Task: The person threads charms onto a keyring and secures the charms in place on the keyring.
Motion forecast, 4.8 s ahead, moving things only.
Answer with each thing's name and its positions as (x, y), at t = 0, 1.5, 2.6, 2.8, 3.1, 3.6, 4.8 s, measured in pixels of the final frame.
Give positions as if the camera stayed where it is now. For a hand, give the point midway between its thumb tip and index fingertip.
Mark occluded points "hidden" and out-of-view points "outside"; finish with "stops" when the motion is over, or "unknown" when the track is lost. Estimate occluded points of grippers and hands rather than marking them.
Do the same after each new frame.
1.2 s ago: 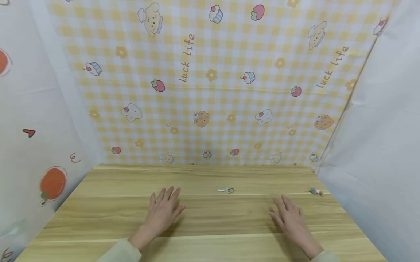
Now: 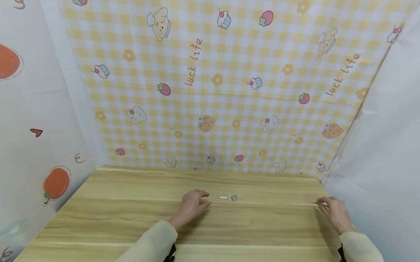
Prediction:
metal key on a keyring: (230, 198) (231, 196) hidden hidden (233, 197) (233, 200) (230, 212)
teal and pink figurine charm: (321, 203) hidden hidden hidden (288, 209) (269, 210) (242, 223)
left hand: (207, 202) (230, 198) (232, 200) (232, 201) (233, 201) (232, 202) (230, 210)
right hand: (318, 206) (313, 205) (303, 205) (296, 203) (283, 201) (262, 202) (235, 216)

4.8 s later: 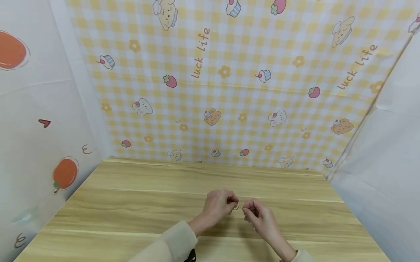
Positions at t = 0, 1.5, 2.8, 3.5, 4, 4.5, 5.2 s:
metal key on a keyring: (236, 207) (231, 211) (228, 215) (231, 218) (232, 216) (232, 217) (233, 220)
left hand: (236, 205) (228, 206) (226, 211) (228, 213) stops

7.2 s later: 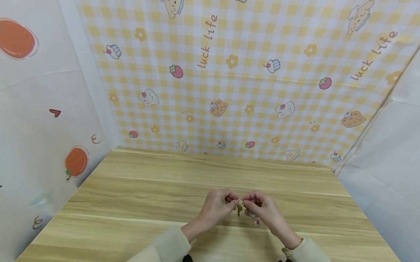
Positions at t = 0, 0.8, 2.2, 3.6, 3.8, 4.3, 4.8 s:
teal and pink figurine charm: (254, 218) hidden (259, 223) stops

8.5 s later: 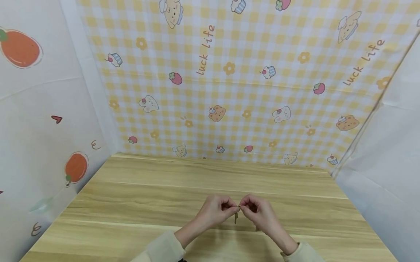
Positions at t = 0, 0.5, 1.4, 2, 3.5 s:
metal key on a keyring: (236, 215) (239, 216) (237, 213) (234, 206) (224, 217)
teal and pink figurine charm: (257, 228) (258, 228) (258, 228) (249, 212) (245, 215)
left hand: (236, 213) (236, 215) (236, 212) (231, 202) (219, 216)
right hand: (238, 209) (239, 209) (239, 209) (238, 213) (242, 217)

